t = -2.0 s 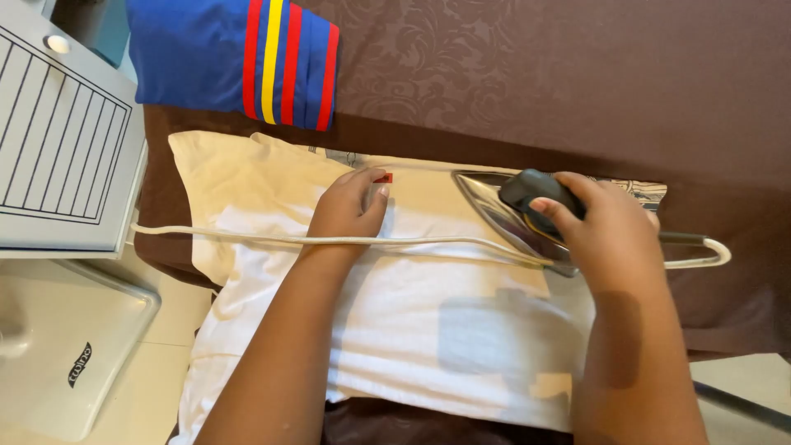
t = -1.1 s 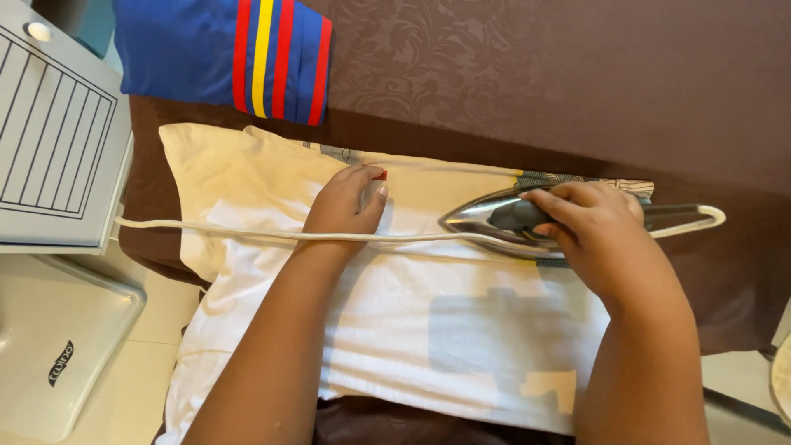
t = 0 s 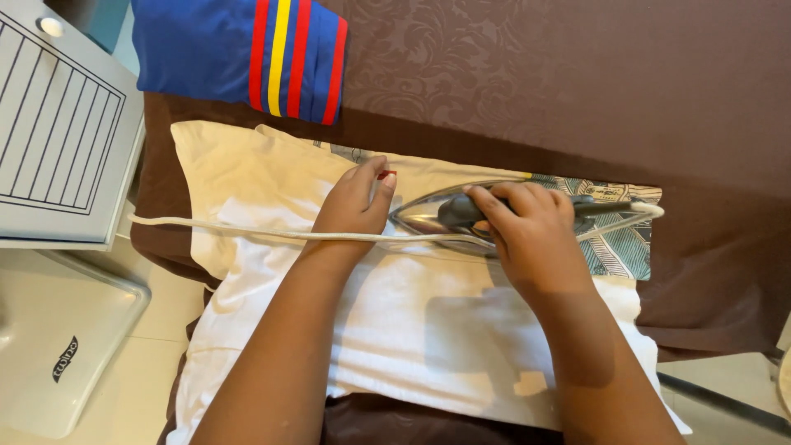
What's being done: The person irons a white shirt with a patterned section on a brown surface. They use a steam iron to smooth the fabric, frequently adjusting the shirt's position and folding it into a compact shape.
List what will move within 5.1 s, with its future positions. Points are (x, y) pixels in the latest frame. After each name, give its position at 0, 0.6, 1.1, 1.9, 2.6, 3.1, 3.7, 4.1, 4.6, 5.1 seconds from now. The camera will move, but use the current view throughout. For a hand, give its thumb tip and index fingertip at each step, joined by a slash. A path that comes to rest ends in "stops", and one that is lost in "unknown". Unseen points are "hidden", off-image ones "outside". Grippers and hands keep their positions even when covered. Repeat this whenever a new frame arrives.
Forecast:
left hand: (391, 176)/(385, 161) (426, 207)/(423, 179) (447, 236)/(447, 196) (450, 232)/(445, 192) (449, 233)/(445, 194) (450, 237)/(448, 193) (452, 240)/(450, 192) (449, 234)/(445, 188) (382, 208)/(375, 206) (382, 214)/(375, 215)
right hand: (476, 221)/(472, 191) (504, 231)/(500, 188) (489, 236)/(494, 192) (494, 229)/(490, 183) (488, 230)/(492, 181) (492, 230)/(491, 185) (494, 237)/(497, 191) (488, 231)/(502, 190) stops

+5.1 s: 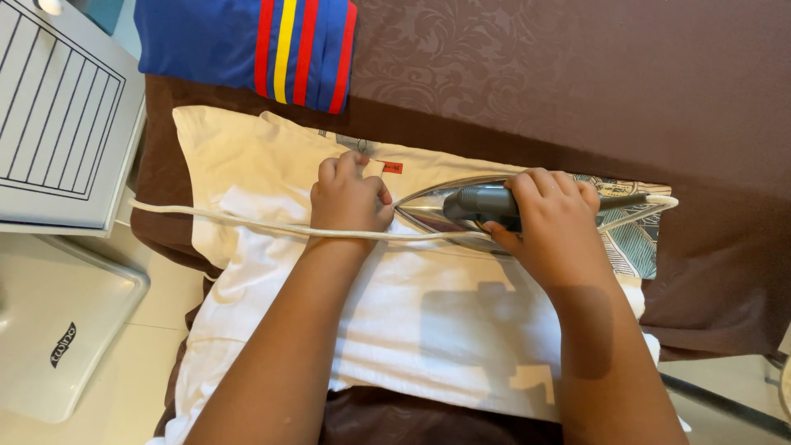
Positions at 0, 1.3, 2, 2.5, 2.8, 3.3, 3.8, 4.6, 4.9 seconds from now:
right hand: (495, 227)/(512, 190) (509, 231)/(511, 190) (502, 231)/(510, 187) (504, 231)/(508, 186) (513, 233)/(508, 186) (509, 231)/(508, 186) (507, 231)/(507, 187) (481, 223)/(505, 182) (497, 233)/(505, 181)

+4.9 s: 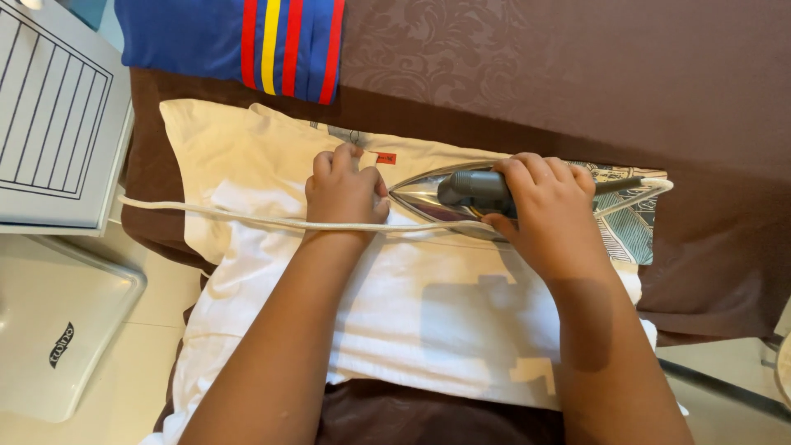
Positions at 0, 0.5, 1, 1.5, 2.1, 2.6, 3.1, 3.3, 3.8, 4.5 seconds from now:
black and silver corded iron: (481, 195) (481, 193) (484, 190) (440, 186) (532, 219) (604, 238) (662, 267) (669, 270) (663, 292) (462, 230)
left hand: (382, 201)/(377, 200) (383, 203)/(376, 192) (387, 211)/(367, 145) (389, 220)/(365, 124) (396, 222)/(379, 152) (399, 217)/(378, 150) (273, 173)/(244, 152) (261, 189)/(239, 163) (242, 192)/(220, 180) (241, 201)/(229, 208)
right hand: (493, 222)/(500, 170) (490, 217)/(503, 166) (473, 206)/(489, 159) (399, 184)/(445, 167) (493, 214)/(537, 201) (573, 217)/(614, 228) (636, 232)/(668, 265) (649, 231)/(675, 264) (654, 265)/(665, 280) (443, 208)/(488, 211)

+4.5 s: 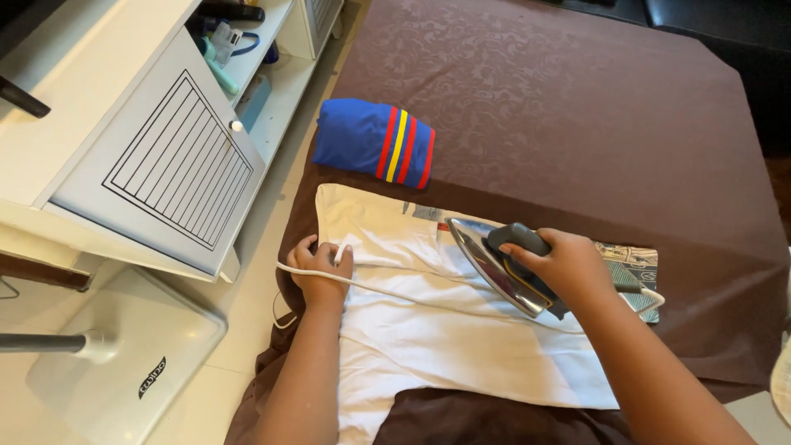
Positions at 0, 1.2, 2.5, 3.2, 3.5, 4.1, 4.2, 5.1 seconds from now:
black and silver corded iron: (517, 266) (583, 130) (583, 130) (583, 130) (583, 130) (584, 125) (574, 148) (408, 234)
left hand: (346, 252)/(335, 257) (332, 250)/(334, 255) (353, 238)/(349, 239) (419, 271)/(419, 229) (424, 271)/(420, 229) (406, 255)/(399, 217) (349, 244)/(317, 219) (337, 259)/(303, 232)
right hand: (504, 251)/(533, 256) (563, 197)/(590, 197) (440, 254)/(432, 242) (437, 261)/(434, 241) (447, 262)/(439, 243) (580, 140)/(588, 143) (579, 134)/(590, 147) (376, 233)/(398, 215)

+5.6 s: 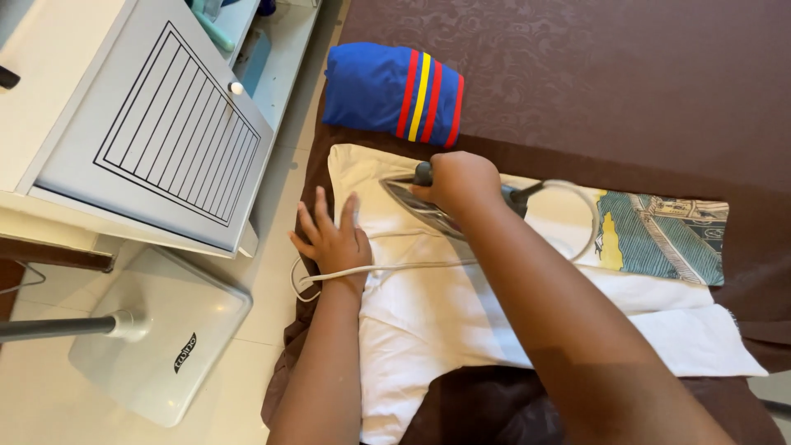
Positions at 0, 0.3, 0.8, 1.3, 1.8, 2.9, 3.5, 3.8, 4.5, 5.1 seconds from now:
black and silver corded iron: (454, 200) (455, 198) (411, 176) (436, 183) (551, 218) (651, 256) (646, 253) (601, 234) (579, 239) (654, 249)
left hand: (356, 232)/(352, 197) (351, 232)/(348, 196) (353, 230)/(336, 192) (357, 231)/(338, 191) (355, 232)/(337, 194) (531, 269)/(511, 232) (548, 299)/(535, 246) (552, 280)/(515, 210) (545, 251)/(506, 202) (543, 274)/(522, 229)
right hand: (413, 194)/(439, 178) (414, 196)/(440, 178) (368, 180)/(396, 163) (394, 182)/(417, 163) (519, 203)/(544, 191) (625, 246)/(647, 237) (619, 240)/(644, 228) (568, 228)/(593, 212) (552, 228)/(578, 217) (629, 228)/(664, 224)

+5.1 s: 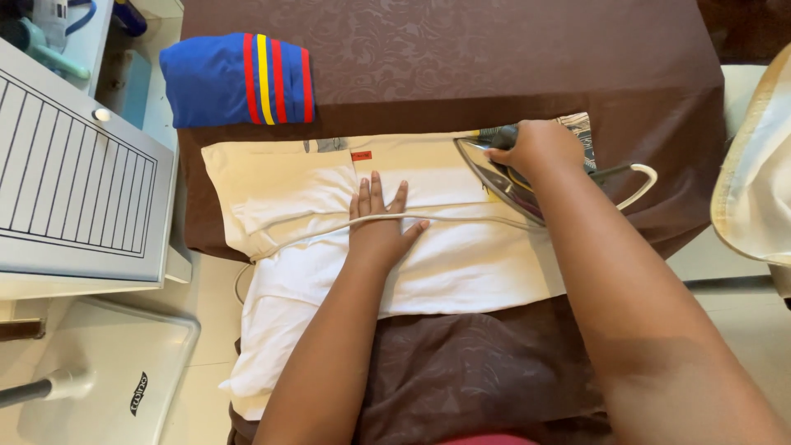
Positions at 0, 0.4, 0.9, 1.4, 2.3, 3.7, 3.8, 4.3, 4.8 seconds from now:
black and silver corded iron: (525, 173) (574, 172) (597, 171) (626, 182) (597, 182) (378, 22) stops
left hand: (428, 222)/(404, 186) (427, 227)/(405, 186) (424, 224)/(407, 183) (423, 225)/(406, 183) (424, 201)/(420, 188) (304, 157)/(317, 146) (321, 158)/(336, 147) (356, 262)/(349, 243) (262, 387)/(258, 337)
right hand: (489, 158)/(524, 147) (536, 148)/(580, 147) (571, 139)/(612, 162) (605, 140)/(641, 171) (594, 160)/(606, 170) (461, 204)/(465, 183) (501, 245)/(508, 229) (583, 274)/(572, 263) (657, 279)/(630, 259)

